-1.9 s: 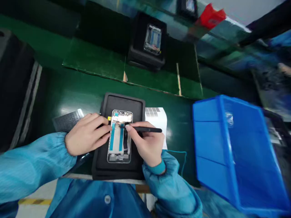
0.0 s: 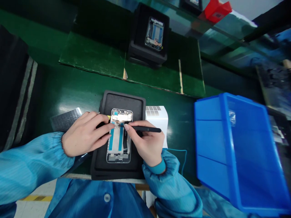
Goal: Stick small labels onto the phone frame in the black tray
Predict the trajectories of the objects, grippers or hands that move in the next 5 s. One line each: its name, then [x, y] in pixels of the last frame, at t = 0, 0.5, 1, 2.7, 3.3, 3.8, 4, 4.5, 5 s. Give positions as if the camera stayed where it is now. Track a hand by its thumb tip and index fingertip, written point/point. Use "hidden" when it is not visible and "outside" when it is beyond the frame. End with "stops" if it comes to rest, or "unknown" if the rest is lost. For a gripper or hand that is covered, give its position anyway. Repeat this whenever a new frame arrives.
black tweezers: [143, 128] [146, 129] [147, 129] [193, 120] [179, 115] [176, 115] [178, 118] [175, 116] [174, 117]
left hand: [108, 133]/[113, 126] [111, 134]/[118, 124] [106, 139]/[115, 130] unknown
right hand: [126, 125]/[129, 124] [130, 124]/[132, 125] [131, 124]/[133, 123] [182, 117]/[181, 113] [167, 113]/[166, 112] [167, 115]/[167, 113] [167, 116]/[166, 114] stops

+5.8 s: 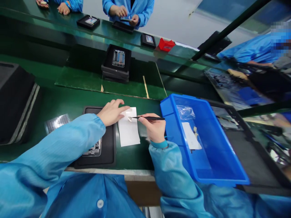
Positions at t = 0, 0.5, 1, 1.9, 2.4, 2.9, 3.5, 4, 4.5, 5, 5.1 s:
black tweezers: [148, 118] [127, 128] [120, 128] [108, 124] stops
small grey label: [130, 119] [104, 132] [100, 130] [92, 126] stops
left hand: [122, 115]/[128, 109] [104, 130]/[103, 131] [90, 125]/[92, 124] [83, 139]/[88, 132] [83, 138]/[89, 132] [84, 137]/[89, 132] [84, 138]/[89, 132] [84, 138]/[89, 132] [84, 138]/[90, 130] [87, 139]/[93, 128] [87, 139]/[93, 128]
right hand: [138, 117]/[141, 116] [116, 129]/[119, 126] [108, 127]/[112, 125] [98, 123]/[101, 124] [99, 125]/[100, 125] stops

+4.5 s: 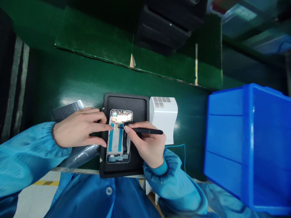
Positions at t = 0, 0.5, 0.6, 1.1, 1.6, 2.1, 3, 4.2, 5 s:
black tweezers: [143, 130] [142, 130] [141, 130] [148, 130] [147, 129] [146, 129] [153, 139] [122, 185] [123, 183]
left hand: [106, 142]/[112, 129] [109, 143]/[115, 125] [109, 143]/[115, 125] [109, 140]/[118, 124] [104, 145]/[116, 128] [104, 146]/[115, 131] [80, 169]/[76, 150] [84, 165]/[88, 161] [85, 165]/[88, 162]
right hand: [127, 127]/[129, 126] [126, 127]/[128, 126] [127, 127]/[129, 126] [131, 126]/[134, 125] [131, 127]/[134, 125] [131, 127]/[133, 126] [130, 136]/[135, 132] [98, 178]/[103, 181] [99, 173]/[101, 181]

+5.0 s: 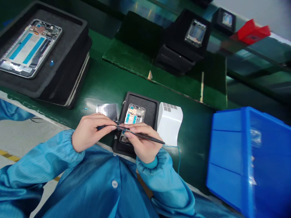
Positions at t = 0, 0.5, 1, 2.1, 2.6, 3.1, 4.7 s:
black tweezers: [142, 136] [162, 122] [154, 114] [154, 115] [153, 116] [161, 117] [112, 109]
black tray with phone frame: [136, 122] [136, 122] [136, 122] [136, 122] [136, 122] [136, 122] [32, 47]
dark glossy label strip: [106, 127] [107, 114] hidden hidden hidden hidden [108, 132]
left hand: [115, 127]/[116, 126] [108, 117]/[111, 112] [128, 117]/[130, 109] [128, 116]/[130, 109] [128, 118]/[132, 110] [130, 120]/[134, 112] outside
right hand: [125, 132]/[130, 130] [145, 116]/[149, 117] [143, 111]/[145, 112] [142, 112]/[144, 112] [142, 112]/[144, 112] [149, 110]/[152, 112] [102, 107]/[104, 110]

